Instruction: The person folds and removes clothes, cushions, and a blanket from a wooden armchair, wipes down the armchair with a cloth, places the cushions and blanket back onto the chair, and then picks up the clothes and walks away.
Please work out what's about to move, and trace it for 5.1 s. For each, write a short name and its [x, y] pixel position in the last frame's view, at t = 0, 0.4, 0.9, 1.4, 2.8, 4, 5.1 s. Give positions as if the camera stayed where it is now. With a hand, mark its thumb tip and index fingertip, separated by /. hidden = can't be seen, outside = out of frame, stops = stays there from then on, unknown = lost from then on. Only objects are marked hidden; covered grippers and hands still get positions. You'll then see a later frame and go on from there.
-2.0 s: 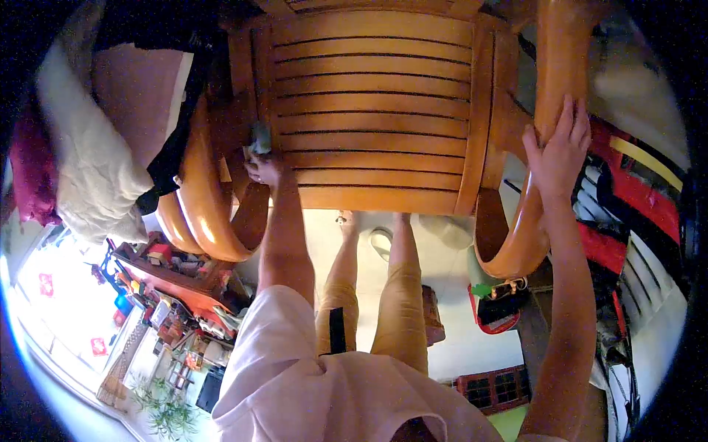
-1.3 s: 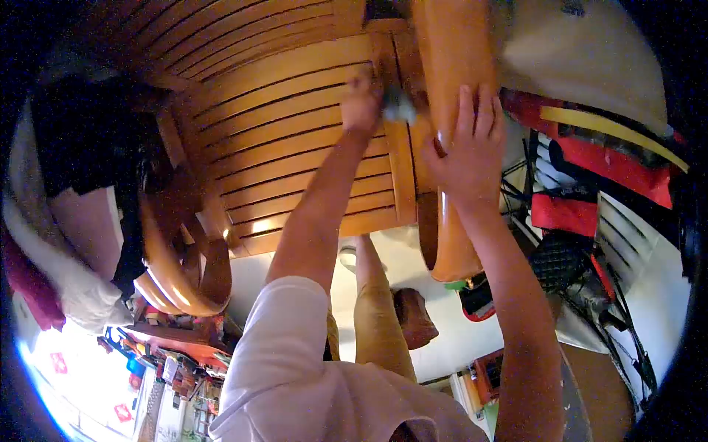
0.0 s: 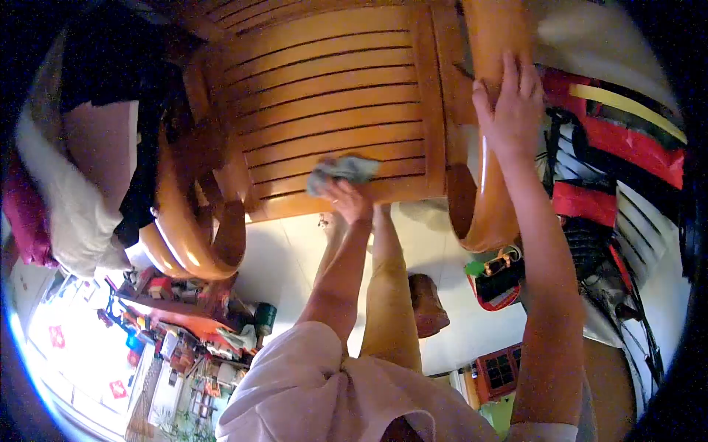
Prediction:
blue-grey cleaning cloth: [341, 172] [308, 37] hidden outside [499, 148] hidden [492, 230]
left hand: [354, 187]/[342, 182] [308, 44]/[295, 40] unknown
right hand: [482, 82]/[510, 52] [486, 83]/[518, 50] [483, 89]/[521, 52] [494, 90]/[522, 61] [488, 158]/[528, 134] [472, 201]/[464, 189] [485, 235]/[483, 230]

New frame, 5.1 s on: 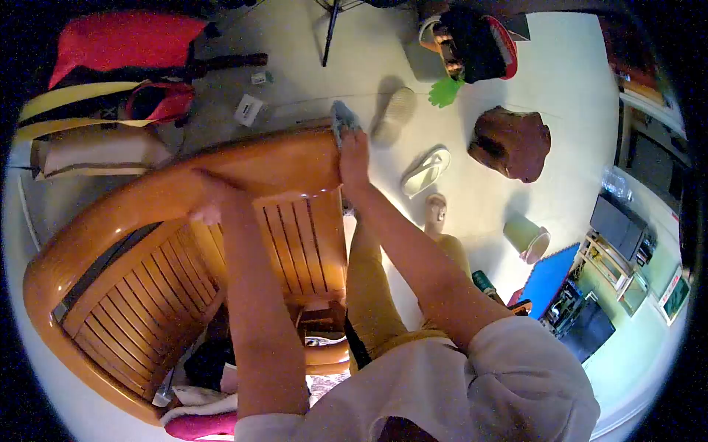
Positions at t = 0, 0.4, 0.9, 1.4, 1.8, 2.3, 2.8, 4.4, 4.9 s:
blue-grey cleaning cloth: [343, 119] [368, 188] [436, 207] [432, 207] [439, 200] [445, 200] [443, 199] [515, 144] [489, 143]
white flip-flop: [394, 116] [394, 116] [394, 116] [385, 115] [413, 125] [425, 146] [436, 107] stops
white flip-flop: [426, 170] [426, 170] [426, 170] [426, 170] [426, 170] [426, 170] [451, 122] [440, 126] [440, 126]
left hand: [196, 164]/[197, 214] [201, 173]/[193, 196] [371, 198]/[365, 192] [387, 125]/[372, 115] [411, 128]/[405, 125] [429, 164]/[431, 157] [452, 122]/[457, 111] [470, 223]/[471, 213] [457, 225]/[456, 220]
right hand: [344, 136]/[346, 127] [380, 198]/[376, 188] [440, 212]/[434, 207] [437, 205]/[428, 202] [444, 199]/[435, 195] [450, 200]/[442, 196] [449, 198]/[440, 195] [505, 147]/[512, 137] [481, 148]/[482, 138]

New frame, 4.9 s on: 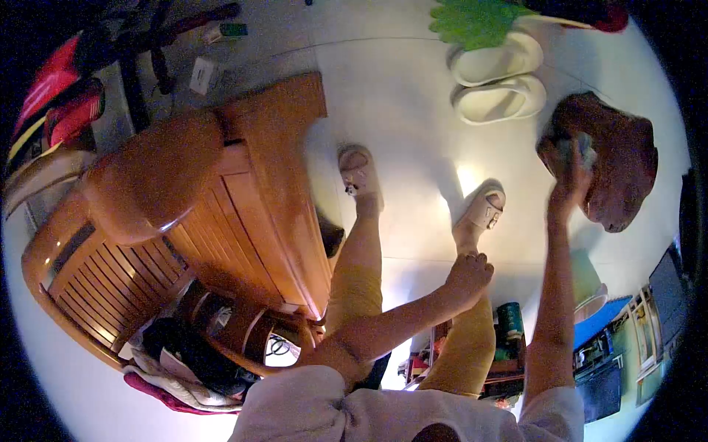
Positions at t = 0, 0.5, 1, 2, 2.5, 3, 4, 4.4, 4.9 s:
blue-grey cleaning cloth: [575, 151] [247, 111] [292, 100] [250, 129] [275, 136] [329, 268] [75, 292] [85, 193] [107, 156]
left hand: [481, 280]/[483, 270] [375, 254]/[389, 246] [89, 185]/[99, 161] [92, 183]/[99, 163] [86, 181]/[97, 158] [83, 177]/[94, 154] [61, 214]/[64, 202] [84, 170]/[77, 168] [233, 406]/[231, 398]
right hand: [560, 157]/[565, 138] [238, 153]/[223, 125] [264, 127]/[278, 105] [236, 155]/[237, 148] [262, 169]/[268, 145] [321, 252]/[315, 251] [85, 310]/[57, 279] [109, 215]/[105, 199] [132, 181]/[124, 156]

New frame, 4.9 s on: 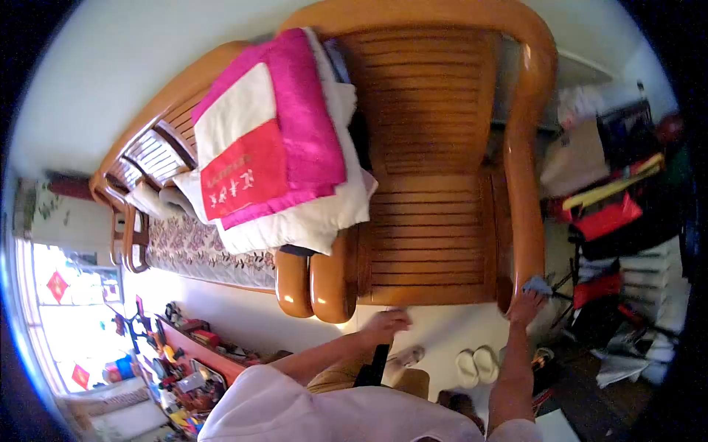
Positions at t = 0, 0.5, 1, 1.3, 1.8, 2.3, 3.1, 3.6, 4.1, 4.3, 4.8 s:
blue-grey cleaning cloth: [537, 286] [436, 252] [359, 167] [332, 159] [539, 327] [521, 302] [481, 329] [442, 319] [465, 345] [471, 365] [472, 359]
stack of pink, red and white cushions and blanket: [265, 138] [265, 138] [260, 153] [241, 158] [402, 208] [449, 269] [418, 237] stops
cream square pillow: [345, 166] [345, 166] [345, 166] [345, 166] [345, 166] [345, 166] [345, 166] [274, 161] [461, 197] [465, 193] [434, 144]
left hand: [405, 328]/[408, 324] [211, 229]/[210, 227] [210, 191]/[221, 196] [187, 186]/[194, 180] [310, 299]/[295, 239] [410, 281]/[407, 266] [276, 237]/[278, 238] [259, 176]/[247, 166] [432, 190]/[437, 167] [452, 176]/[468, 167] [443, 126]/[450, 101]
right hand: [523, 292]/[530, 287] [462, 235]/[454, 241] [324, 137]/[349, 124] [287, 147]/[305, 125] [526, 285]/[529, 232] [504, 279]/[512, 259] [475, 320]/[479, 309] [435, 315]/[439, 301] [461, 339]/[468, 326] [473, 357]/[478, 346] [472, 351]/[476, 340]

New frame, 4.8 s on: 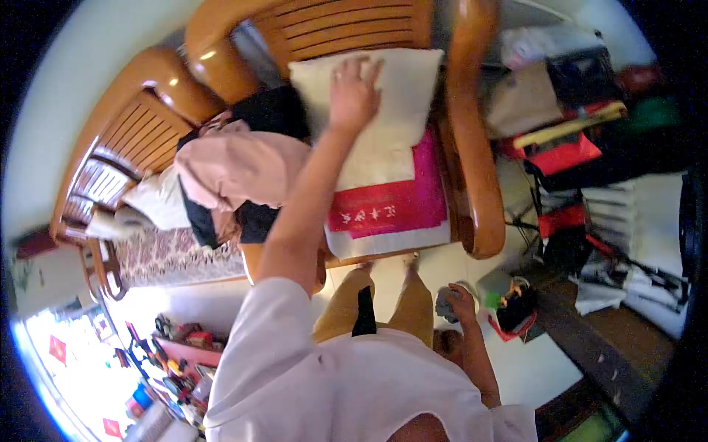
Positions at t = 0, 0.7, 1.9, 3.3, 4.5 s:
blue-grey cleaning cloth: [448, 304] [297, 190] hidden hidden hidden
pile of pink and black clothes: [243, 168] [245, 171] [325, 215] [404, 190] [401, 180]
left hand: [374, 88]/[379, 61] [210, 194]/[189, 203] [283, 236]/[285, 230] [378, 216]/[370, 207] [372, 197]/[339, 188]
right hand: [446, 297]/[449, 285] [268, 163]/[286, 144] [382, 245]/[378, 235] [448, 198]/[456, 187] [433, 202]/[458, 180]

